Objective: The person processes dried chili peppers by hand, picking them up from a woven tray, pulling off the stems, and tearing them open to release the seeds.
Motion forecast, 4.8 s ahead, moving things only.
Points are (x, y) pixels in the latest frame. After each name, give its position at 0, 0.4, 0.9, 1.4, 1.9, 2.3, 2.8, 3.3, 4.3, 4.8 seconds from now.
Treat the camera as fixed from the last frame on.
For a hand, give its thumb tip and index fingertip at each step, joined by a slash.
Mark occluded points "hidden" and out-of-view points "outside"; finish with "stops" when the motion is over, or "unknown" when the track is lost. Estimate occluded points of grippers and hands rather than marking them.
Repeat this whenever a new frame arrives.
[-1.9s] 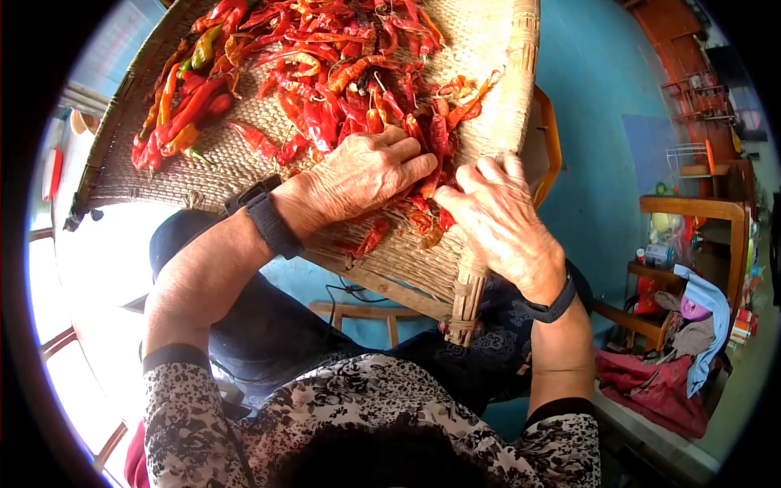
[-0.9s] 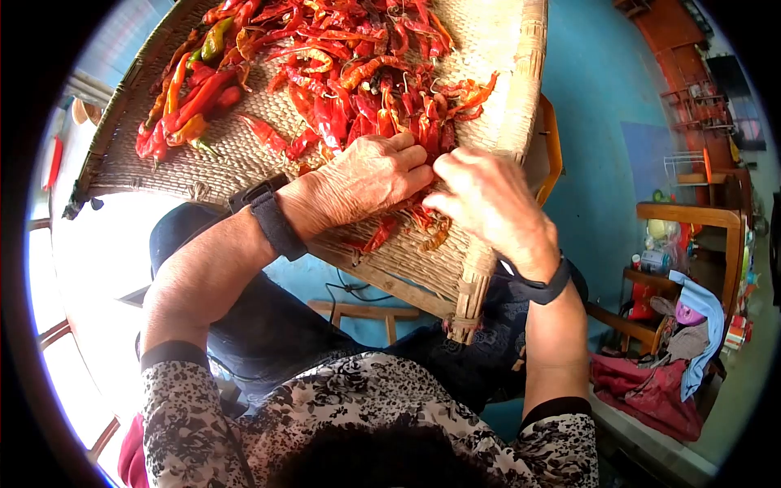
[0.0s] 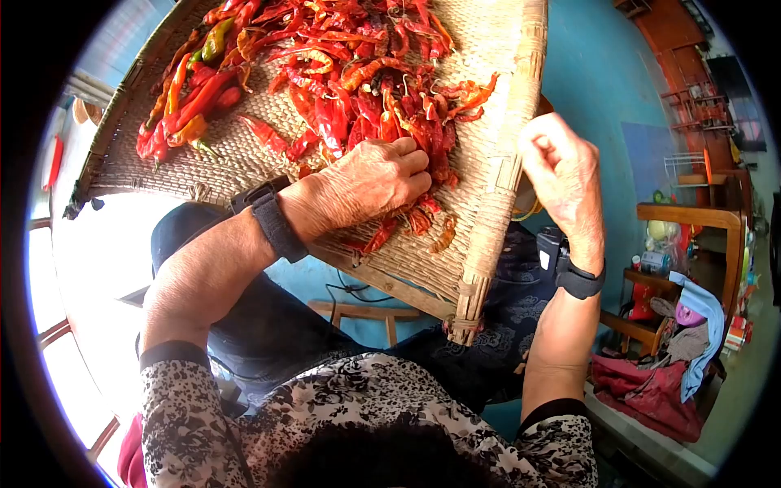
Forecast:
thin red dried chili pepper: hidden (427, 197) (421, 195) (467, 158) hidden hidden hidden hidden hidden hidden
right hand: (520, 139)/(527, 142) (438, 207)/(450, 192) (434, 213)/(429, 188) (508, 140)/(512, 147) (546, 124)/(548, 117) (452, 173)/(452, 167) (447, 154)/(459, 153) (442, 158)/(444, 154) (448, 185)/(435, 152) (448, 181)/(435, 155)

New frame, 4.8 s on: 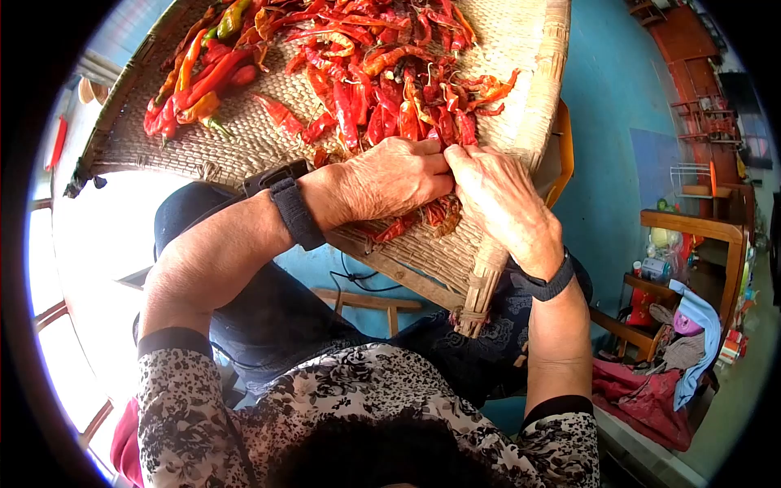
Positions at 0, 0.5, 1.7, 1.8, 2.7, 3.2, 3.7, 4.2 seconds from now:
orange dried chili pepper: hidden hidden hidden hidden (435, 168) (467, 167) (581, 154) hidden
left hand: (432, 186)/(432, 179) (440, 193)/(436, 184) (438, 192)/(441, 181) (439, 192)/(443, 178) (466, 126)/(451, 128) (464, 115)/(460, 119) (458, 107)/(451, 119) (449, 90)/(447, 101)
right hand: (465, 173)/(455, 146) (468, 174)/(460, 148) (473, 174)/(465, 154) (472, 171)/(464, 151) (455, 146)/(457, 135) (472, 137)/(477, 137) (602, 126)/(602, 131) (413, 174)/(439, 174)

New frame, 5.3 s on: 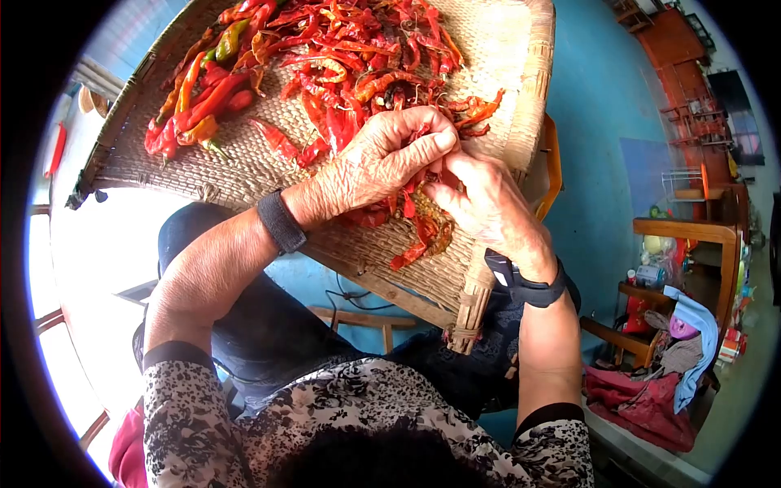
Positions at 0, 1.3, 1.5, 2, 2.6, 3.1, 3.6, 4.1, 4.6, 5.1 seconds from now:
left hand: (452, 133)/(452, 151) (406, 242)/(404, 221) (407, 235)/(403, 219) (411, 189)/(424, 176) (403, 151)/(426, 133) (399, 164)/(414, 147) (408, 179)/(413, 169) (411, 181)/(411, 175) (412, 184)/(415, 176) (414, 184)/(421, 173)
right hand: (431, 182)/(437, 170) (487, 153)/(489, 147) (469, 163)/(472, 158) (449, 190)/(454, 178) (449, 191)/(454, 181) (438, 183)/(449, 174) (449, 174)/(461, 176) (447, 184)/(459, 179) (448, 187)/(460, 182) (443, 202)/(450, 190)

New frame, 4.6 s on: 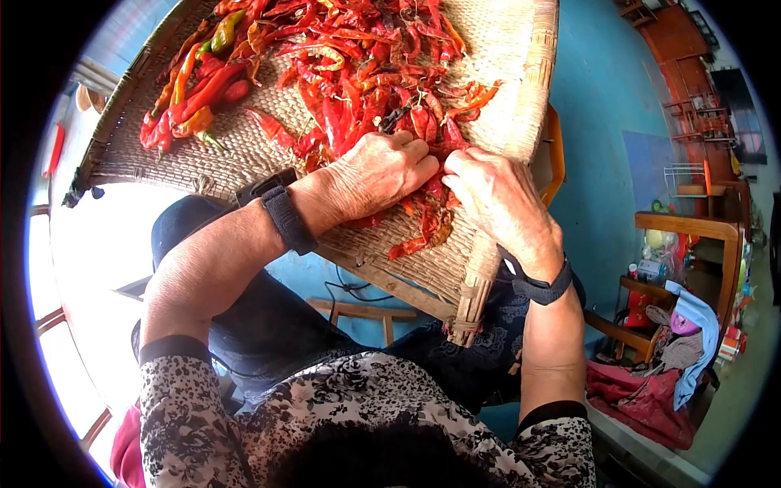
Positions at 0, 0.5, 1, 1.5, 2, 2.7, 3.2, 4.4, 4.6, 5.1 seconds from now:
right hand: (450, 176)/(462, 171) (444, 192)/(451, 180) (443, 193)/(450, 176) (446, 196)/(446, 173) (448, 197)/(444, 172) (457, 202)/(443, 173) (449, 204)/(443, 172) (457, 210)/(446, 173) (445, 208)/(440, 175) (450, 207)/(443, 174)

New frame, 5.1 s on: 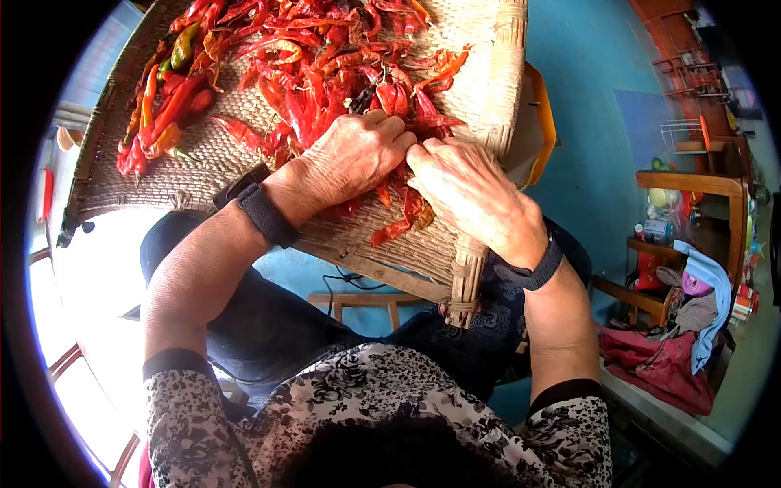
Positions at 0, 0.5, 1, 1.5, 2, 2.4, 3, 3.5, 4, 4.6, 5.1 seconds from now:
broad red dried chili pepper: hidden hidden hidden hidden (405, 154) (431, 126) (489, 52) (460, 74) stops
left hand: (396, 152)/(402, 140) (399, 150)/(405, 140) (397, 149)/(402, 140) (391, 152)/(403, 137) (399, 142)/(409, 128) (407, 142)/(404, 125) (402, 151)/(398, 138) (403, 157)/(398, 145) (411, 158)/(402, 147) (404, 162)/(401, 150) (403, 168)/(399, 157)
right hand: (429, 183)/(415, 149) (433, 188)/(422, 151) (433, 179)/(421, 152) (415, 164)/(420, 160) (416, 143)/(412, 109) (460, 106)/(450, 99) (511, 73)/(511, 73) (410, 157)/(399, 127) (413, 153)/(420, 137) (423, 154)/(432, 156) (437, 169)/(430, 158)

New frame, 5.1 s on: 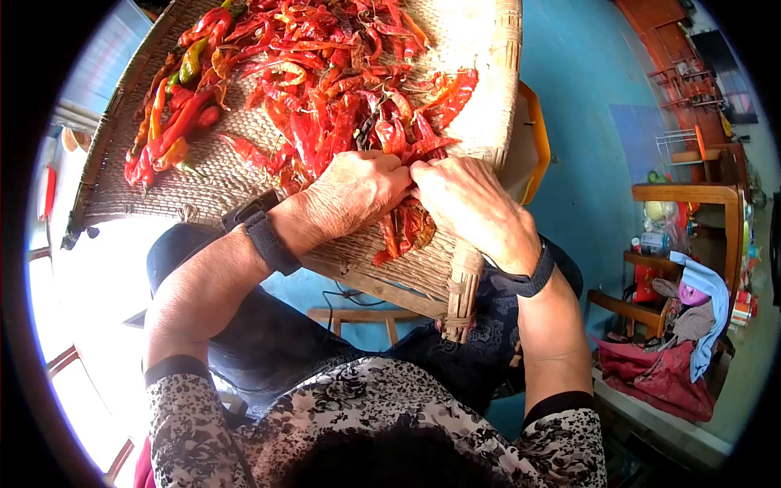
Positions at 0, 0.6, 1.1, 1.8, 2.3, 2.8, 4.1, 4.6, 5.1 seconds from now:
right hand: (435, 191)/(428, 180) (439, 194)/(422, 168) stops

